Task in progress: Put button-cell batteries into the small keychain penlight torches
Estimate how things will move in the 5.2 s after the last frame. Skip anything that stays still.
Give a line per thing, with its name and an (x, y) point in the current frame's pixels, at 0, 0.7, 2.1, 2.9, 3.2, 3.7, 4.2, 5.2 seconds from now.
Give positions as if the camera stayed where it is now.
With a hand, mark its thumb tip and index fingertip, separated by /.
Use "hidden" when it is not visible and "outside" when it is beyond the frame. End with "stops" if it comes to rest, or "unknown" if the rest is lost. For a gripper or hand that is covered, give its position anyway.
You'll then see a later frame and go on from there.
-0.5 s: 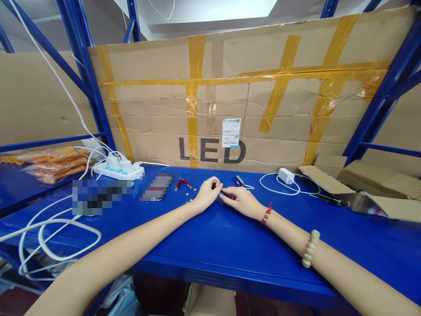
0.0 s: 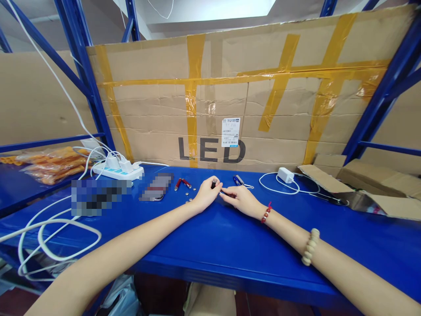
dark penlight end piece: (228, 194) (228, 192) (229, 191) (231, 189) (233, 182) (232, 183) stops
left hand: (224, 183)/(216, 187) (224, 185)/(218, 186) (221, 185)/(216, 186) (225, 183)/(218, 187) (223, 186)/(221, 186) (221, 194)/(222, 190) (221, 191)/(223, 190) (221, 190)/(224, 188)
right hand: (221, 194)/(223, 201) (224, 191)/(221, 197) (221, 192)/(221, 198) (226, 188)/(225, 193) (229, 182)/(224, 179) (227, 184)/(223, 184) (228, 182)/(223, 177) (226, 185)/(222, 181)

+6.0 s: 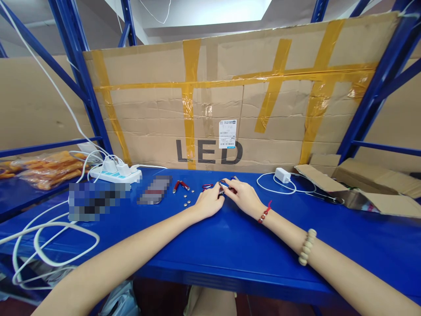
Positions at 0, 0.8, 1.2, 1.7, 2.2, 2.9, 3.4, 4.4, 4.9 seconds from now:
black penlight torch: (220, 190) (221, 192) (221, 192) (221, 192) (220, 190) (216, 187) (212, 186) stops
left hand: (221, 196)/(226, 186) (221, 196)/(225, 188) (221, 196)/(225, 188) (221, 196)/(224, 190) (221, 194)/(226, 191) (220, 190)/(223, 192) (219, 182)/(216, 189) (220, 180)/(218, 188) (222, 182)/(220, 190)

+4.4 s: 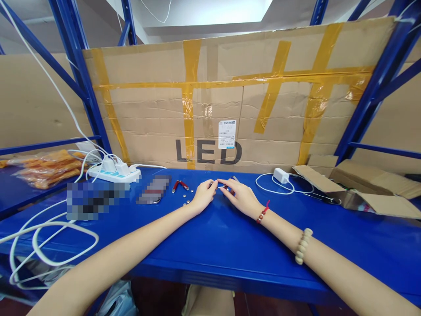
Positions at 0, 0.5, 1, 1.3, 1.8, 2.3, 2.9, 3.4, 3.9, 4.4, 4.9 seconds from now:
black penlight torch: (211, 185) (212, 186) (213, 187) (214, 186) (213, 186) (213, 186) (218, 185) (220, 184) (216, 184) (222, 186) (244, 174)
left hand: (219, 180)/(217, 188) (222, 182)/(219, 190) (223, 183)/(219, 192) (222, 183)/(218, 192) (223, 182)/(218, 191) (220, 179)/(217, 190) (223, 186)/(223, 185) (223, 189)/(222, 185) (221, 185)/(219, 183) (223, 194)/(225, 181) (221, 191)/(220, 180)
right hand: (223, 188)/(217, 181) (222, 192)/(221, 193) (223, 192)/(226, 197) (223, 192)/(226, 199) (224, 190)/(225, 196) (227, 184)/(226, 188) (227, 183)/(224, 184) (225, 183)/(222, 184) (224, 185)/(223, 189) (219, 191)/(217, 181) (249, 173)/(245, 174)

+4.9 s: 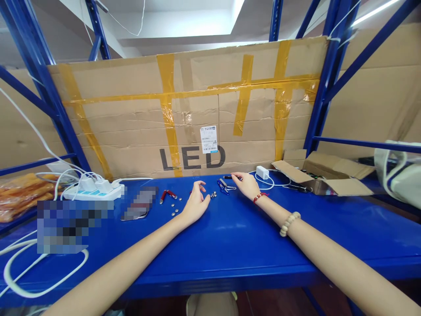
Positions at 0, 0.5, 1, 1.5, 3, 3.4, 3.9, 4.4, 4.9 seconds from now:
red penlight torch: (171, 195) (171, 195) (171, 195) (171, 195) hidden hidden hidden (203, 193) (196, 184)
left hand: (208, 195)/(206, 185) (209, 195)/(211, 190) (210, 196)/(213, 193) (202, 195)/(202, 195) (206, 194)/(207, 192) (195, 199)/(205, 192) (199, 194)/(204, 191) (198, 193)/(201, 190) (192, 188)/(196, 184)
right hand: (233, 175)/(230, 175) (230, 183)/(227, 177) (223, 186)/(220, 185) (212, 203)/(207, 197) (214, 199)/(213, 196) stops

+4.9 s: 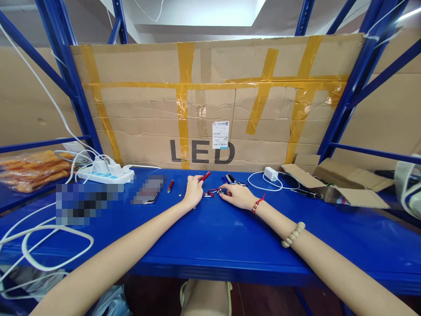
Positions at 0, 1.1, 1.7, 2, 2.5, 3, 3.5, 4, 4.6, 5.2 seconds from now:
red penlight torch: (205, 177) (211, 179) (212, 180) (214, 183) (218, 191) (218, 190) (213, 186) (202, 174) (198, 173) (202, 176)
left hand: (200, 180)/(204, 177) (212, 180)/(212, 188) (213, 181)/(212, 188) (216, 185)/(214, 192) (222, 194)/(217, 200) (222, 193)/(218, 197) (217, 185)/(220, 186) (204, 174)/(205, 180) (199, 172)/(202, 176) (205, 174)/(208, 178)
right hand: (220, 193)/(219, 190) (220, 195)/(216, 191) (220, 195)/(216, 190) (220, 195)/(217, 191) (220, 196)/(218, 195) (220, 195)/(220, 195) (220, 193)/(221, 193) (218, 192)/(218, 188) (205, 210)/(196, 204) (210, 202)/(212, 201)

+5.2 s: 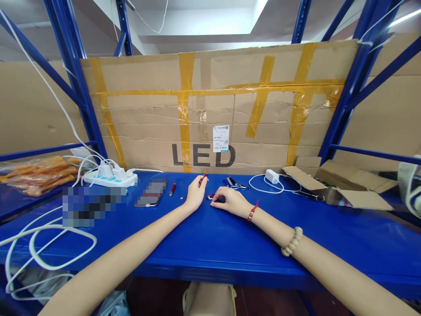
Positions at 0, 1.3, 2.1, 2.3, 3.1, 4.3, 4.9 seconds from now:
red penlight torch: (203, 179) (212, 186) (208, 184) (210, 187) stops
left hand: (206, 177)/(209, 181) (217, 184)/(221, 187) (220, 194)/(210, 190) (217, 196)/(213, 192) (217, 193)/(214, 192) (216, 188)/(215, 191) (216, 189)/(215, 192)
right hand: (211, 204)/(213, 203) (222, 181)/(222, 182) (239, 176)/(239, 179) (229, 185)/(229, 185) (223, 195)/(220, 193) stops

